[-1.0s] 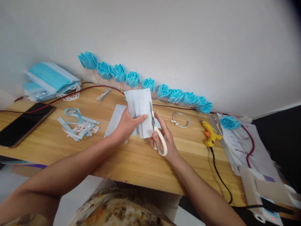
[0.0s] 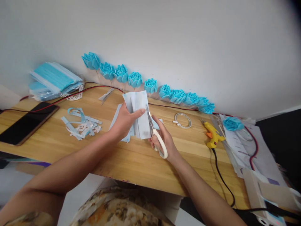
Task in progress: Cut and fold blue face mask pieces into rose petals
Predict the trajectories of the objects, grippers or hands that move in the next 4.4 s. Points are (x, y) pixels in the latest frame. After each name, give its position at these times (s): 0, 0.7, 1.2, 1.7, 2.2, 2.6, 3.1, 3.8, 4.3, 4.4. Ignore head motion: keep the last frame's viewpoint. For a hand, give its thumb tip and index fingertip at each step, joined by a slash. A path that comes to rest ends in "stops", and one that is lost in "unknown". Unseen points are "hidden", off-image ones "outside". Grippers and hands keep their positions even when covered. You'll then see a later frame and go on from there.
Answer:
pleated face mask piece: (139, 113) (145, 118) (145, 119) (145, 119) (145, 119) (145, 119) (142, 120) (145, 124) stops
left hand: (147, 109)/(139, 101) (150, 113)/(144, 104) (151, 115)/(143, 103) (152, 115)/(143, 103) (151, 115)/(143, 102) (151, 114)/(143, 104) (147, 110)/(139, 95) (151, 113)/(143, 99) stops

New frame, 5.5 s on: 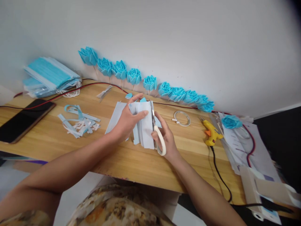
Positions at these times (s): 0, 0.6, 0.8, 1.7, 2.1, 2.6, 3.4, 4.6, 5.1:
white-handled scissors: (156, 128) (154, 129) (153, 130) (155, 129) (155, 129) (166, 131) (179, 108) (203, 103) (183, 113)
pleated face mask piece: (145, 121) (143, 121) (141, 122) (143, 128) (143, 128) (139, 121) (146, 135) (160, 105) (152, 112)
left hand: (151, 111)/(142, 96) (147, 107)/(139, 93) (146, 106)/(138, 91) (153, 113)/(145, 96) (152, 114)/(145, 96) (144, 106)/(136, 90) (158, 128)/(158, 98) (135, 89)/(149, 91) (156, 111)/(154, 103)
right hand: (151, 129)/(153, 111) (146, 131)/(153, 112) (145, 133)/(150, 113) (150, 132)/(150, 112) (151, 131)/(151, 113) (165, 137)/(155, 116) (164, 120)/(163, 105) (185, 107)/(184, 95) (169, 115)/(172, 106)

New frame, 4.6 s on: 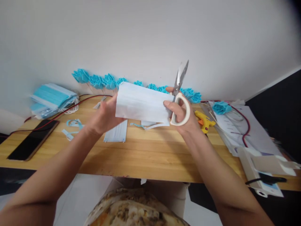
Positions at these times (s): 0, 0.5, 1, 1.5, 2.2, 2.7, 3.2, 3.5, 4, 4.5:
white-handled scissors: (178, 96) (167, 108) (162, 113) (169, 108) (159, 114) (158, 114) stops
pleated face mask piece: (142, 104) (141, 112) (150, 127) (150, 122) (148, 129) (132, 110) (128, 111) (121, 111) (124, 114) (117, 110)
left hand: (113, 95)/(133, 95) (144, 111)/(143, 104) (154, 127)/(151, 124) (142, 111)/(143, 126) (152, 125)/(150, 122) (131, 104)/(128, 100) unknown
right hand: (163, 102)/(163, 92) (154, 112)/(158, 104) (151, 122)/(153, 110) (157, 114)/(160, 105) (149, 122)/(151, 111) (146, 121)/(149, 111) (145, 125)/(148, 116) (144, 122)/(147, 113) (142, 124)/(149, 112) (147, 119)/(149, 111)

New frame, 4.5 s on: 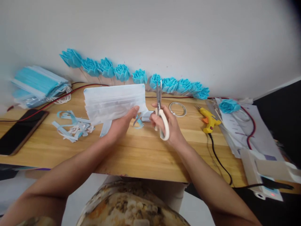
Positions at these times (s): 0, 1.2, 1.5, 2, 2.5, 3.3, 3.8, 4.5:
white-handled scissors: (160, 112) (151, 120) (151, 120) (152, 120) (152, 120) (151, 121) (151, 122) (152, 120)
pleated face mask piece: (115, 103) (118, 104) (117, 104) (119, 106) (119, 104) (118, 99) (120, 104) (124, 104)
left hand: (137, 106)/(134, 118) (141, 107)/(137, 110) (140, 108)/(141, 112) (140, 107)/(140, 111) (140, 108)/(140, 110) (134, 100)/(133, 110) (134, 103)/(133, 104) (140, 108)/(137, 115)
right hand: (149, 116)/(152, 107) (146, 124)/(140, 119) (146, 123)/(141, 120) (146, 125)/(140, 120) (145, 125)/(139, 118) (142, 125)/(139, 119) (146, 125)/(140, 118) (147, 123)/(146, 124)

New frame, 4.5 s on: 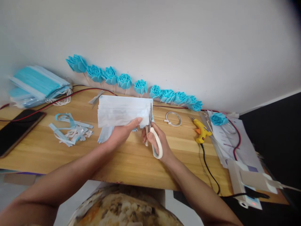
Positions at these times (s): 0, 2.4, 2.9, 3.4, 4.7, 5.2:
white-handled scissors: (151, 129) (156, 128) (156, 128) (156, 128) (146, 133) (146, 133)
pleated face mask piece: (125, 112) (130, 115) (130, 114) (130, 113) (119, 99) (122, 99)
left hand: (140, 117)/(136, 123) (139, 118)/(138, 113) (140, 118)/(138, 112) (139, 116)/(139, 108) (130, 104)/(127, 100) (133, 109)/(130, 102)
right hand: (147, 133)/(145, 133) (148, 128)/(148, 128) (148, 127)/(147, 130) (146, 128)/(147, 129) (141, 137)/(136, 128) (141, 137)/(135, 130)

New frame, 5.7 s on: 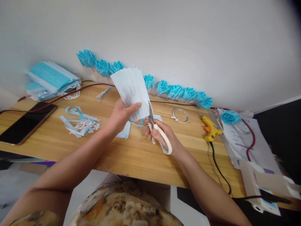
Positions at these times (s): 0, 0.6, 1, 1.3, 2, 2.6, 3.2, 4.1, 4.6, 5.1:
pleated face mask piece: (132, 94) (132, 94) (132, 94) (131, 94) (131, 95) (133, 95) (140, 100) (139, 102) stops
left hand: (142, 103)/(139, 98) (142, 102)/(139, 97) (142, 102)/(138, 96) (143, 102)/(138, 96) (140, 98)/(138, 95) (146, 105)/(141, 101) (150, 111)/(145, 106) (148, 109)/(144, 104) (148, 108)/(144, 104) (144, 102)/(143, 101)
right hand: (150, 130)/(143, 124) (150, 129)/(144, 123) (147, 129)/(144, 123) (147, 129)/(144, 122) (148, 132)/(143, 123) (147, 130)/(144, 124) (149, 126)/(150, 129) (146, 128)/(153, 131) (146, 128)/(151, 131) (146, 129)/(150, 131)

